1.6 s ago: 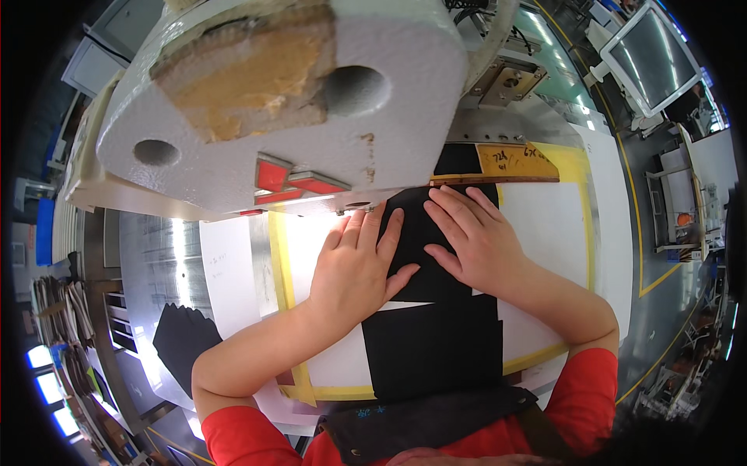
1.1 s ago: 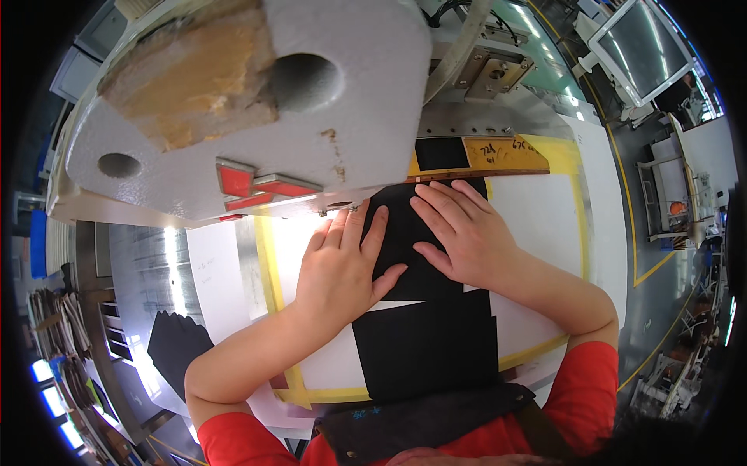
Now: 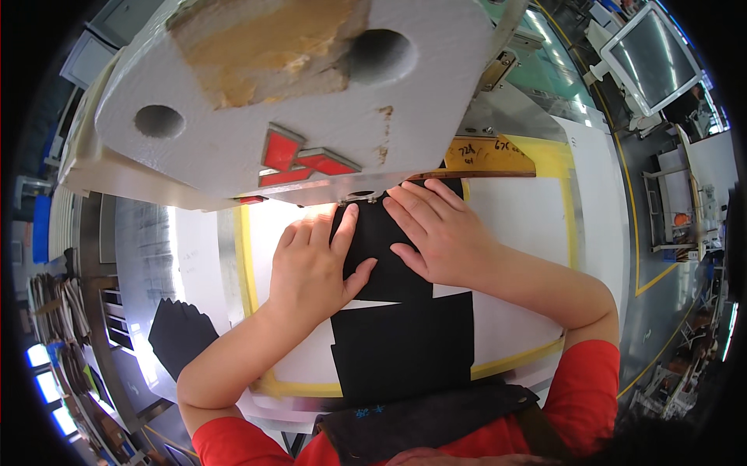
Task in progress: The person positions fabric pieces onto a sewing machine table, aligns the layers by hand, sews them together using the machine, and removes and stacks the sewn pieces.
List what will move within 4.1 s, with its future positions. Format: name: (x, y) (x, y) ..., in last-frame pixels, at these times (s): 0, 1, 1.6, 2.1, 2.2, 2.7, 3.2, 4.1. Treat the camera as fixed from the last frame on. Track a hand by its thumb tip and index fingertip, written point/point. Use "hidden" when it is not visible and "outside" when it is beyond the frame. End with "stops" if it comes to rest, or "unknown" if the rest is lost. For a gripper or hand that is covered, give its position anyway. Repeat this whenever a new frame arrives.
black notched fabric panel: (383, 250) (394, 246) (382, 238) (353, 231) (355, 229) (350, 230) (375, 234) (392, 221)
black fabric piece: hidden hidden hidden hidden hidden hidden (216, 347) (248, 302)
left hand: (364, 261)/(353, 205) (364, 250)/(350, 209) (427, 261)/(425, 207) (439, 256)/(426, 205) (441, 256)/(427, 205) (437, 252)/(422, 202) (191, 311)/(172, 310) (243, 257)/(227, 242)
right hand: (399, 246)/(390, 200) (436, 245)/(434, 201) (451, 245)/(447, 204) (463, 237)/(453, 199) (465, 236)/(454, 198) (462, 234)/(451, 201) (443, 292)/(423, 251) (416, 248)/(404, 228)

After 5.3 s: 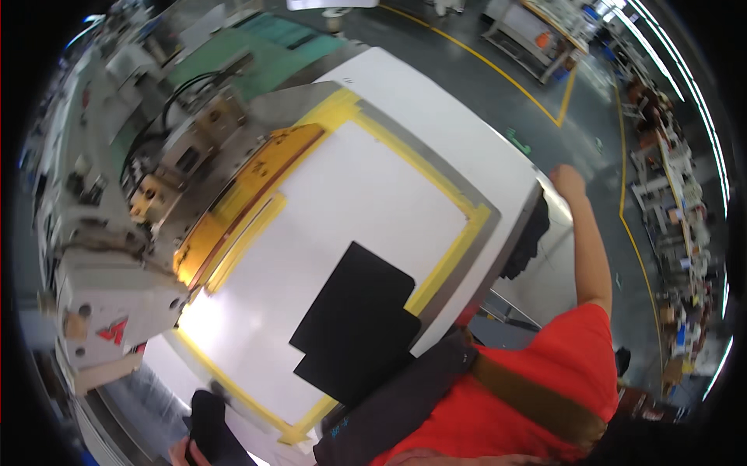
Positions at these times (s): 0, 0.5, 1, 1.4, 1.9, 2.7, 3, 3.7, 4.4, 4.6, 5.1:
black fabric piece: (219, 433) (248, 367) (240, 280) (252, 240) (249, 236) (251, 236) (250, 235) (247, 236) (247, 236) (247, 236) hidden
black notched fabric panel: (356, 309) (356, 309) (356, 309) (356, 309) (356, 309) (356, 309) (356, 309) (356, 309) (305, 306) (294, 282) (293, 274)
left hand: (192, 437)/(181, 424) (217, 340)/(211, 338) (215, 329)/(205, 326) (287, 290)/(253, 254) (284, 283)/(246, 250) (287, 291)/(252, 262) (286, 291)/(251, 263) (277, 291)/(243, 261) (256, 306)/(235, 297) (277, 306)/(255, 286) (281, 296)/(246, 270)
right hand: (547, 181)/(549, 178) (279, 322)/(247, 334) (277, 251)/(259, 250) (297, 256)/(270, 217) (293, 253)/(267, 210) (307, 258)/(281, 216) (304, 261)/(280, 217) (334, 287)/(308, 262) (286, 278)/(282, 268) (247, 261)/(259, 247) (243, 249)/(255, 234)

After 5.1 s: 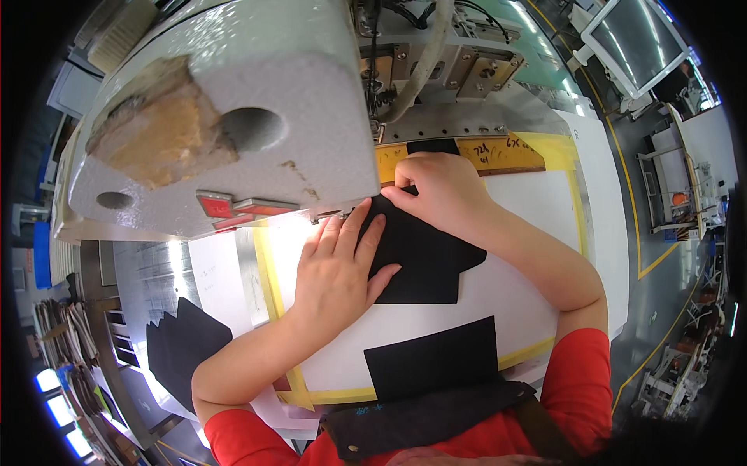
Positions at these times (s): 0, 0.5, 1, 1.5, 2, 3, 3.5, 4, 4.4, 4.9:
black notched fabric panel: (418, 254) (418, 241) (410, 241) (398, 240) (402, 246) (396, 246) (398, 246) (396, 249) (404, 249) (410, 251)
right hand: (386, 191)/(409, 188) (446, 183)/(473, 181) (432, 237)/(433, 198) (411, 249)/(408, 202) (417, 244)/(409, 201) (413, 251)/(407, 199) (413, 252)/(407, 200) (410, 254)/(401, 202) (423, 253)/(418, 205) (444, 245)/(439, 199)

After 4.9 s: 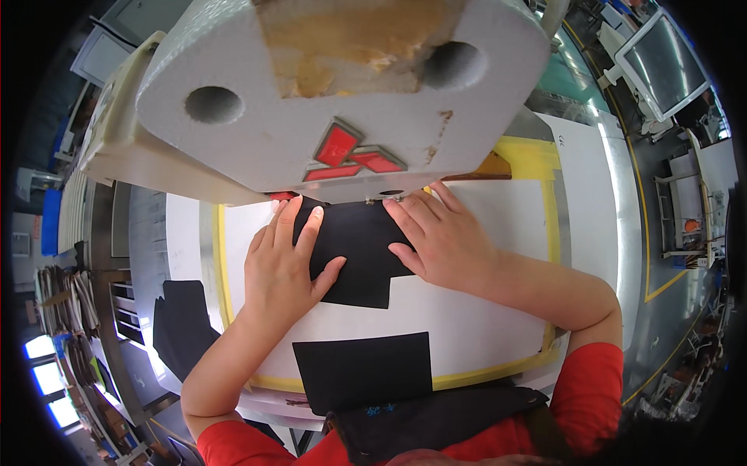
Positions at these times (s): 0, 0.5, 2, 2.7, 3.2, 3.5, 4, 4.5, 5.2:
black notched fabric panel: (353, 250) (348, 242) (334, 247) (355, 233) (405, 220) (666, 294) (551, 366) (588, 395) hidden
black fabric piece: (187, 323) (187, 323) (194, 324) (317, 339) (321, 333) (323, 329) (325, 337) (310, 318) (345, 210)
left hand: (335, 258)/(317, 211) (397, 270)/(394, 216) (177, 323)/(166, 326) (328, 322)/(321, 295) (334, 306)/(328, 283) (324, 289)/(319, 269) (320, 287)/(312, 266) (292, 255)/(286, 245) (319, 287)/(317, 256)
right hand: (394, 249)/(390, 202) (424, 254)/(420, 209) (390, 315)/(359, 270) (381, 263)/(362, 240) (485, 225)/(487, 184) (696, 307)/(708, 291) (549, 362)/(546, 358) (360, 290)/(321, 291) (412, 219)/(400, 185)

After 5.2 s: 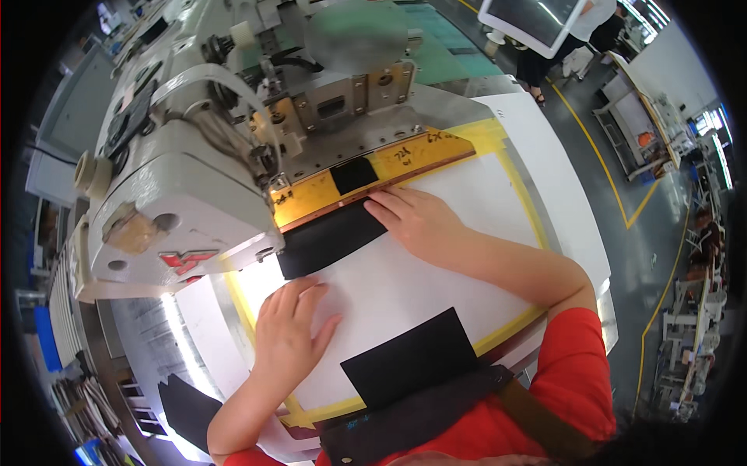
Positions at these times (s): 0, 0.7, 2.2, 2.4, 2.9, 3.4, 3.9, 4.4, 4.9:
black fabric piece: (330, 240) (343, 217) (336, 216) (339, 214) (344, 206) (339, 213) (339, 213) (339, 213) hidden
black notched fabric panel: (411, 359) (411, 359) (411, 359) (411, 359) (411, 359) (416, 367) (402, 349) (386, 314) (372, 270)
left hand: (333, 317)/(322, 289) (363, 279)/(332, 225) (354, 284)/(328, 241) (350, 285)/(327, 240) (350, 279)/(324, 237) (383, 339)/(372, 308) (393, 363)/(378, 332) (336, 296)/(322, 286) (344, 287)/(328, 258)
right hand: (390, 228)/(370, 202) (374, 273)/(363, 219) (386, 257)/(381, 207) (383, 257)/(379, 208) (386, 263)/(382, 219) (436, 340)/(434, 330) (422, 335)/(413, 321) (382, 286)/(376, 270) (324, 225)/(338, 215)

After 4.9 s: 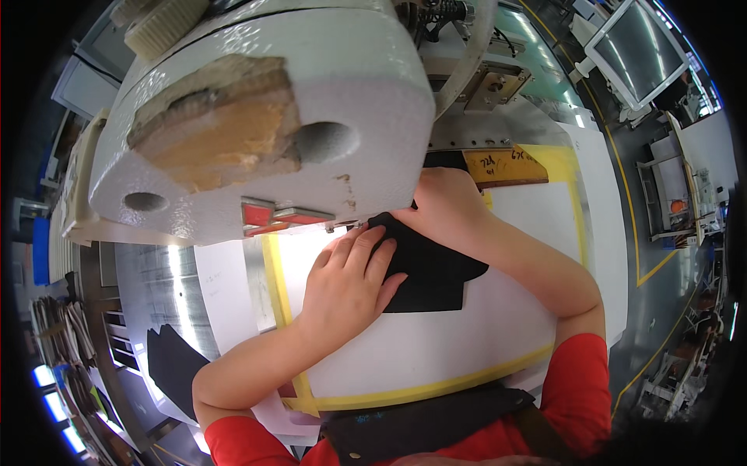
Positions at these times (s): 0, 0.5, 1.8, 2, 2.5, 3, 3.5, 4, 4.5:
black notched fabric panel: (423, 266) (423, 264) (413, 247) (414, 245) (408, 252) (409, 253) (409, 255) stops
left hand: (393, 277)/(390, 244) (394, 275)/(383, 228) (396, 273)/(381, 219) stops
right hand: (389, 207)/(407, 201) (391, 203)/(412, 201) (442, 255)/(445, 211) (454, 245)/(459, 202) (423, 254)/(419, 211) (426, 253)/(421, 211) unknown

